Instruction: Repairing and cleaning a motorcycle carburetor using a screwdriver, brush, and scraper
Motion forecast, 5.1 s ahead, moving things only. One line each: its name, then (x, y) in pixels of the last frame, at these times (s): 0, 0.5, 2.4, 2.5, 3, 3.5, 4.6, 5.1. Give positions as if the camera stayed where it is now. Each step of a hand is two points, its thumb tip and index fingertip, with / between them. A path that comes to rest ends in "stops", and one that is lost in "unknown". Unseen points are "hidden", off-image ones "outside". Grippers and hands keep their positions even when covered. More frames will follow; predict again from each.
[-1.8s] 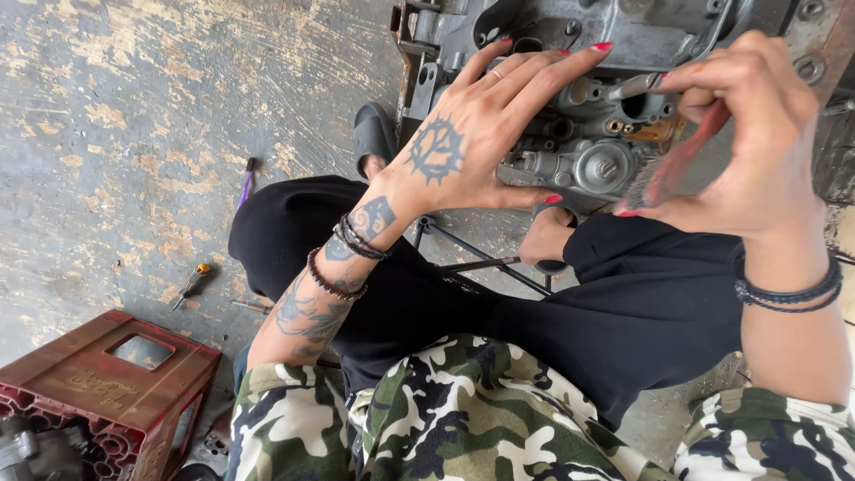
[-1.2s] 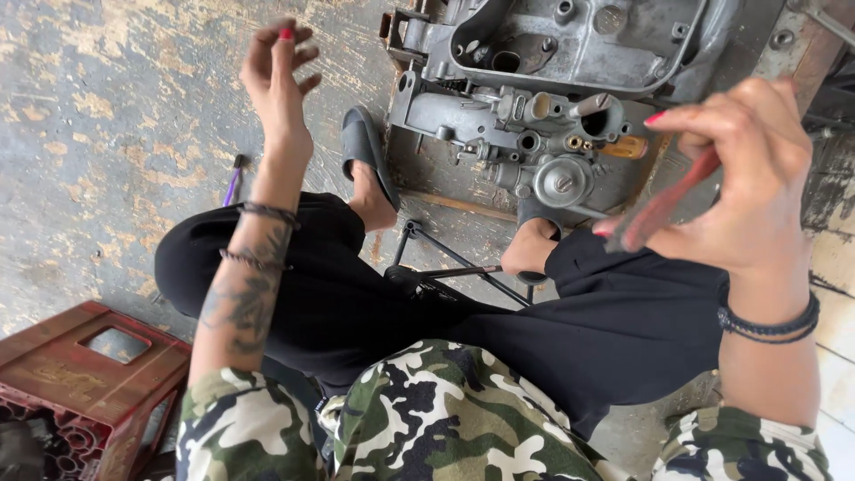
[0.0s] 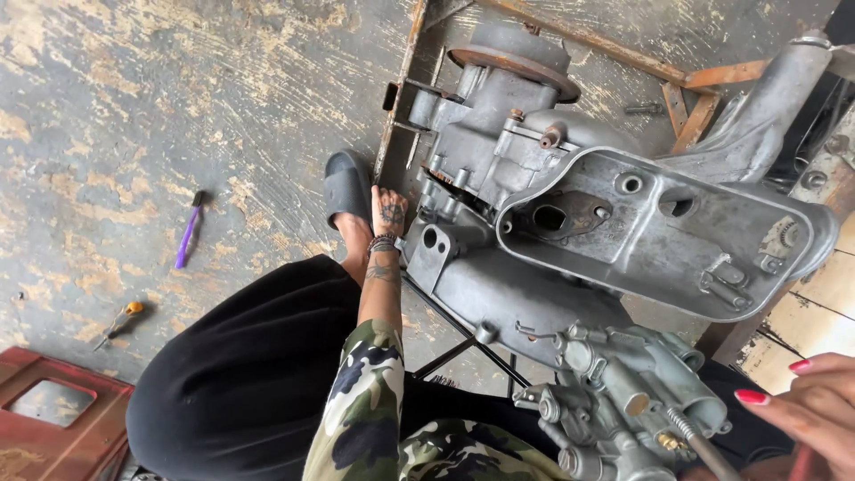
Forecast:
red-handled wire brush: (802, 462) (791, 458) (802, 430) (820, 424) outside outside outside outside
small wire spring: hidden hidden hidden hidden (421, 290) outside outside outside
left hand: (399, 207)/(399, 206) (397, 207)/(402, 202) (375, 189)/(380, 172) (347, 186)/(346, 173) (404, 301)/(404, 266) outside outside outside
right hand: (738, 477)/(739, 385) outside/(726, 380) (720, 420)/(793, 327) (727, 423)/(806, 328) (785, 452)/outside outside outside outside

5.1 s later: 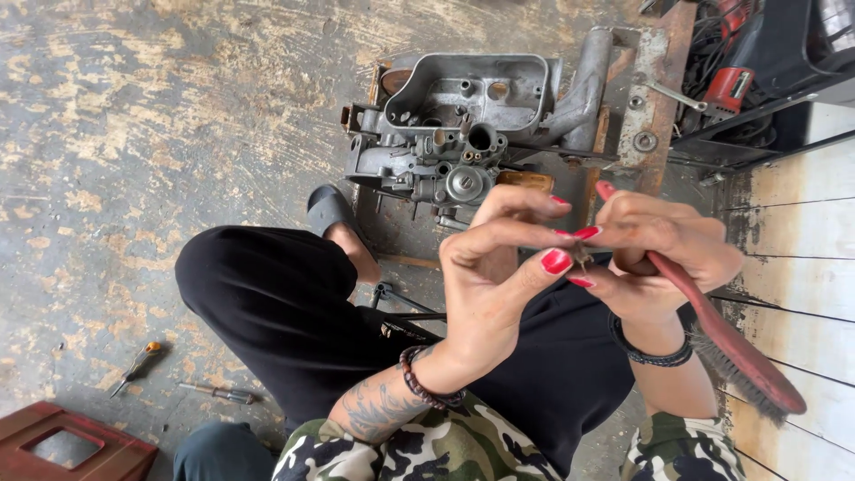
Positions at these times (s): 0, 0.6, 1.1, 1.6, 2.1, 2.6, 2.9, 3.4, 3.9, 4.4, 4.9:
red-handled wire brush: (705, 310) (739, 378) (757, 440) (770, 457) (762, 444) (750, 438) (762, 423) (716, 351) (677, 354) (686, 360) (700, 357)
small wire spring: (581, 254) (586, 312) (607, 381) (605, 390) (601, 383) (590, 362) (604, 348) (578, 294) (549, 307) (550, 304) (550, 315)
left hand: (564, 255)/(561, 245) (538, 311)/(543, 277) (583, 403)/(586, 380) (585, 402)/(585, 383) (576, 401)/(578, 379) (548, 372)/(547, 356) (344, 129)/(336, 129) (380, 126)/(377, 131) (537, 323)/(543, 302) (527, 300)/(533, 294) (516, 297)/(520, 304)
right hand: (579, 274)/(593, 233) (592, 331)/(603, 299) (599, 392)/(612, 357) (610, 400)/(617, 359) (614, 386)/(618, 355) (596, 385)/(602, 349) (610, 370)/(616, 332) (580, 307)/(584, 275) (554, 317)/(565, 297) (552, 315)/(569, 295) (576, 318)/(581, 294)

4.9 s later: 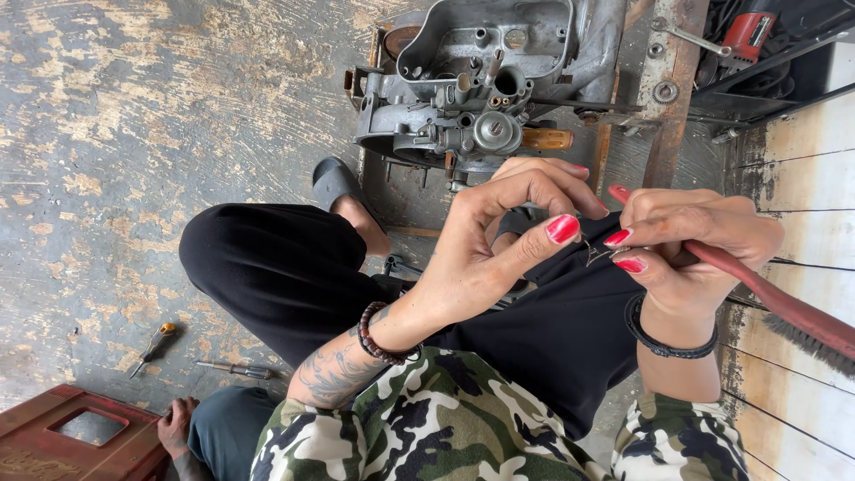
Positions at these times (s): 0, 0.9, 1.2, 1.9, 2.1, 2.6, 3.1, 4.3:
red-handled wire brush: (761, 286) (778, 293) (776, 322) (772, 357) (772, 354) (774, 355) (777, 364) (744, 352)
small wire spring: (598, 253) (647, 276) (652, 291) (657, 311) (653, 301) (654, 313) (655, 325) (625, 306)
left hand: (573, 227)/(571, 239) (604, 293)/(605, 271) (625, 307)/(628, 271) (632, 313)/(640, 297) (627, 302)/(638, 292) (627, 313)/(640, 299) (625, 315)/(638, 305) (589, 299)/(607, 292)
right hand: (622, 257)/(625, 234) (661, 282)/(661, 253) (654, 302)/(663, 288) (650, 321)/(675, 299) (638, 323)/(686, 295) (646, 320)/(670, 300) (644, 332)/(661, 307) (622, 309)/(635, 292)

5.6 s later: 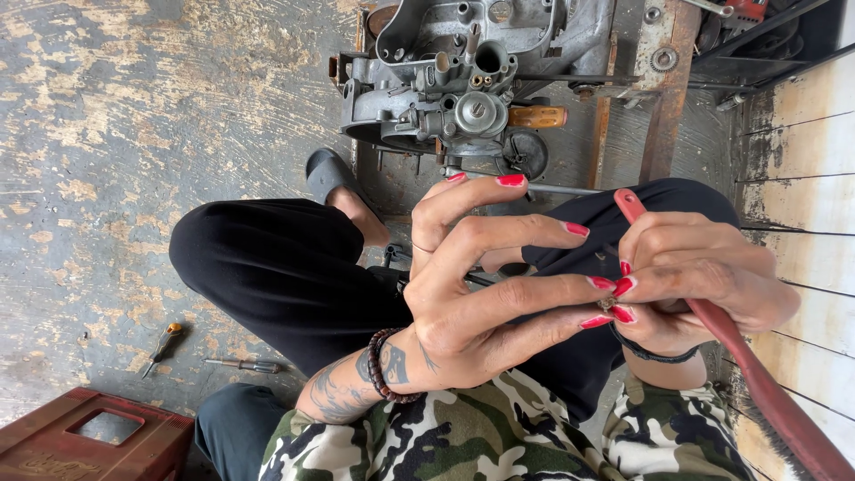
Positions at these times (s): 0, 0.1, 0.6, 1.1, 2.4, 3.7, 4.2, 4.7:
red-handled wire brush: (737, 350) (735, 347) (734, 348) (637, 239) (606, 165) (780, 162) (686, 109) (534, 84)
left hand: (589, 311)/(600, 287) (587, 311)/(602, 289) (573, 297)/(583, 283) (439, 212)/(445, 218) (97, 242)/(99, 232) outside outside (488, 157)/outside
right hand: (617, 304)/(626, 280) (615, 307)/(627, 280) (622, 311)/(634, 289) (548, 187)/(551, 184) (559, 138)/(557, 143) (796, 142)/(756, 112) (676, 102)/(669, 84) (529, 110)/(547, 94)

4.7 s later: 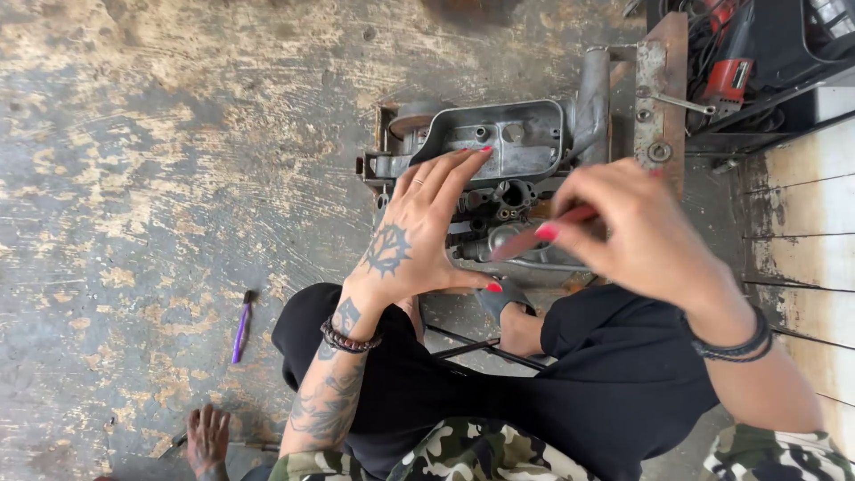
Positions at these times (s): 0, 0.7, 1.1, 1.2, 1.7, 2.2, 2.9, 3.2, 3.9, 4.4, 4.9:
red-handled wire brush: (548, 230) (589, 192) (562, 214) (546, 219) (600, 174) (560, 233) (580, 195) (685, 73) (498, 160) stops
large wooden-handled screwdriver: (550, 208) (550, 208) (550, 208) (550, 208) (550, 208) (550, 208) (550, 208) (550, 208) (550, 208) (536, 209) (767, 149)
left hand: (511, 288)/(489, 152) (497, 274)/(484, 192) (495, 274)/(486, 185) (495, 274)/(488, 185) (494, 269)/(487, 194) (495, 275)/(487, 192) (489, 283)/(480, 192) (493, 277)/(484, 184) (506, 279)/(500, 180) (497, 282)/(499, 180) (507, 287)/(508, 176)
right hand: (542, 237)/(557, 222) (567, 197)/(592, 179) (555, 205)/(584, 186) (551, 202)/(574, 198) (584, 184)/(612, 176) (571, 218)/(591, 204) (561, 201)/(600, 182) (716, 83)/(709, 74) (606, 102)/(613, 76) (542, 222)/(552, 196) (755, 156)/(755, 144)

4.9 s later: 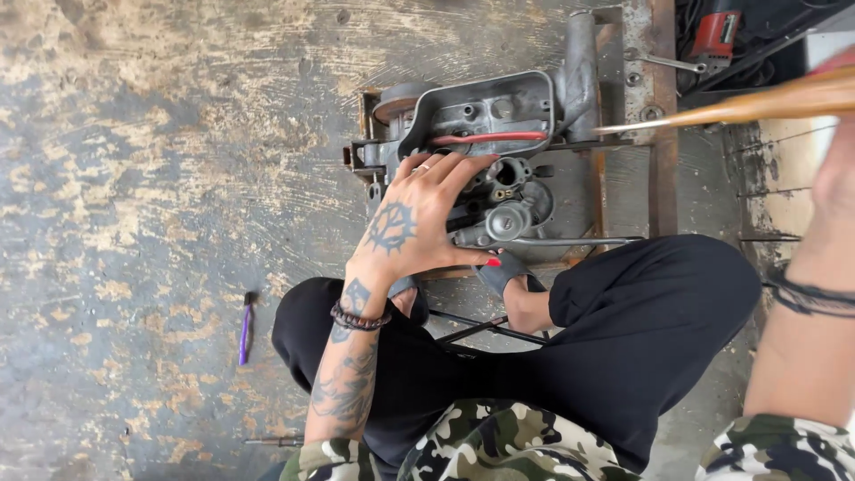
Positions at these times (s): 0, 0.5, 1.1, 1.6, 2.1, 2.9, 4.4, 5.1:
large wooden-handled screwdriver: (761, 104) (674, 190) (604, 204) (580, 236) (563, 198) (564, 198) (506, 251) hidden
left hand: (505, 269)/(498, 155) (513, 257)/(508, 156) (506, 248)/(507, 155) (507, 248)/(507, 154) (512, 250)/(508, 154) (512, 250)/(507, 155) (514, 245)/(501, 154) (524, 266)/(501, 151)
right hand: (750, 114)/(749, 100) (827, 124)/(748, 136) (797, 195)/(715, 80) (718, 274)/(631, 154) (721, 259)/(632, 137) (692, 274)/(616, 183) (708, 265)/(603, 147) unknown

